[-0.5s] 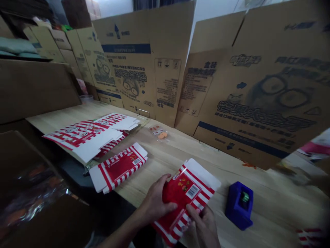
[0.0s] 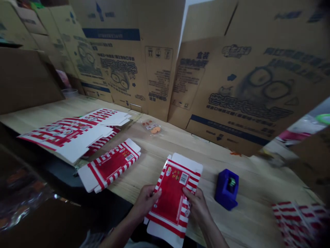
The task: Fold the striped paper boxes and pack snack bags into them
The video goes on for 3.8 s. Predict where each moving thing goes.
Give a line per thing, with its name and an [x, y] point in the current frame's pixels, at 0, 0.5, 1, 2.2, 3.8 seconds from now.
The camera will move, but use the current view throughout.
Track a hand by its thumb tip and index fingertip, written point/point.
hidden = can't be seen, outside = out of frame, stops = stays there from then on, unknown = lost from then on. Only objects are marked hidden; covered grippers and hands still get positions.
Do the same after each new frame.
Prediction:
red striped paper box: [172, 197] [168, 211] [168, 214] [167, 219] [149, 205]
left hand: [164, 190]/[162, 198] [164, 185]/[163, 169] [164, 174]/[162, 174] [162, 185]/[162, 186] [166, 173]/[166, 173]
right hand: [185, 188]/[182, 184] [186, 189]/[190, 182] [187, 183]/[186, 183] [183, 190]/[184, 194] [231, 206]/[228, 211]

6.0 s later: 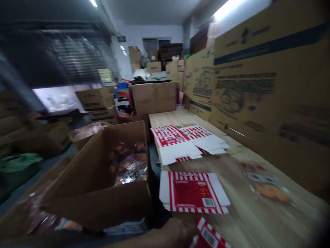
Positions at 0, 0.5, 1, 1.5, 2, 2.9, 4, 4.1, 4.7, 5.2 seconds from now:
clear snack bag: [266, 185] [266, 185] [289, 222] outside outside outside outside outside outside outside

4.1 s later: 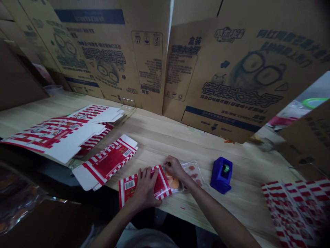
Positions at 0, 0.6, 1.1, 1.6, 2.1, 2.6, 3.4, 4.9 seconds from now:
red striped paper box: [144, 188] [145, 188] [144, 188] [142, 186] [165, 200] [170, 217] [168, 218] [170, 213]
clear snack bag: [185, 176] [182, 173] [179, 175] hidden hidden hidden hidden hidden
left hand: [157, 200]/[158, 170] [157, 200]/[158, 170] [158, 201]/[158, 171] [157, 196]/[156, 169] [160, 181]/[158, 163] [166, 187]/[166, 184] [165, 184]/[164, 187] [169, 183]/[167, 183]
right hand: [167, 166]/[164, 167] [165, 166]/[164, 159] [191, 161]/[190, 160] [169, 177]/[168, 174] [182, 182]/[187, 178] [186, 190]/[184, 190] [180, 187]/[180, 189] [226, 179]/[225, 182]

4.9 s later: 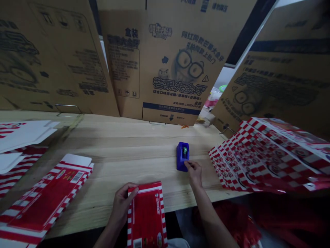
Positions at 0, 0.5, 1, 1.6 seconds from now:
red striped paper box: [146, 217] [147, 216] [148, 214] [151, 225]

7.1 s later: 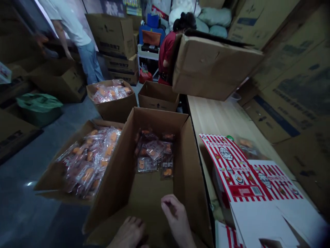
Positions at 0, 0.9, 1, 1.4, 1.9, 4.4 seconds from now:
bunch of clear snack bags: [154, 152] [154, 152] [154, 152] [153, 152] [153, 153] [153, 159]

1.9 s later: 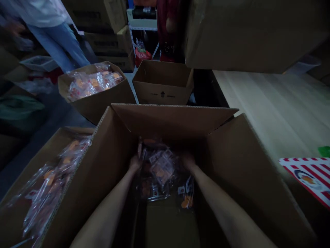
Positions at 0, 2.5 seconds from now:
bunch of clear snack bags: [161, 169] [162, 178]
left hand: [145, 156]/[140, 152] [153, 172]/[150, 167]
right hand: [182, 159]/[180, 157] [181, 174]/[180, 170]

